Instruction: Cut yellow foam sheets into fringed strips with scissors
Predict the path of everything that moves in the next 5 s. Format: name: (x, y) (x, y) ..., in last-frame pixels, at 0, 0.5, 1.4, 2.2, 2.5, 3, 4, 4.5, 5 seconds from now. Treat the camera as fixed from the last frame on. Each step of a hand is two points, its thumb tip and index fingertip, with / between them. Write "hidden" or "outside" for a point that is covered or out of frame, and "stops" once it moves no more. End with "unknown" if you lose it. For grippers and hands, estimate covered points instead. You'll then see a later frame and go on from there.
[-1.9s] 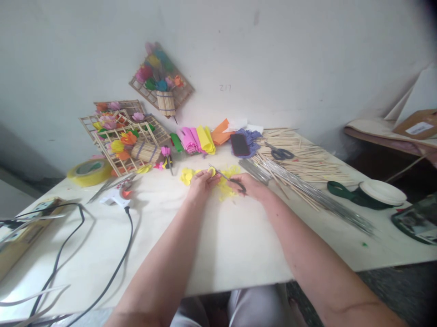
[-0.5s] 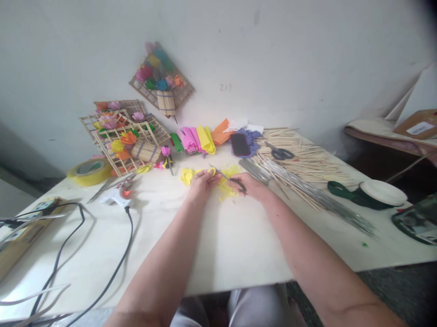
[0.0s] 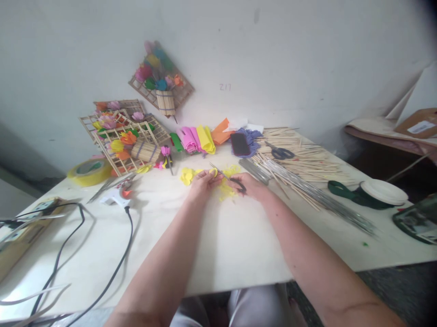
black-handled scissors: (230, 179) (230, 179) (234, 179) (239, 171) (242, 170) (241, 169) (243, 167) (241, 168) (239, 168)
small yellow foam piece: (214, 172) (213, 171) (217, 175) (209, 170) (200, 169) hidden hidden hidden hidden
left hand: (217, 171)/(214, 174) (215, 171)/(213, 174) (219, 176)/(219, 176) (213, 168)/(212, 171) (201, 166)/(202, 168) (191, 176)/(191, 170) (230, 188)/(232, 187) (230, 187)/(232, 189) (228, 183)/(230, 179)
right hand: (227, 182)/(232, 187) (228, 182)/(233, 187) (233, 184)/(239, 188) (235, 176)/(239, 179) (235, 173)/(238, 174) (238, 177)/(237, 169) (243, 174)/(243, 168) (241, 175)/(241, 171) unknown

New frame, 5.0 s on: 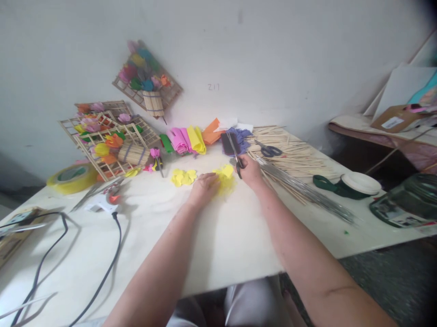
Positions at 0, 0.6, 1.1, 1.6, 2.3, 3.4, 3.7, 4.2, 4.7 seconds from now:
black-handled scissors: (229, 168) (226, 168) (222, 173) (217, 177) (211, 181) stops
small yellow foam piece: (218, 175) (217, 177) (205, 171) (200, 167) (196, 166) (195, 167) stops
left hand: (219, 183)/(221, 179) (219, 183)/(216, 187) (207, 173)/(205, 177) (200, 171)/(199, 174) (198, 169)/(198, 170) stops

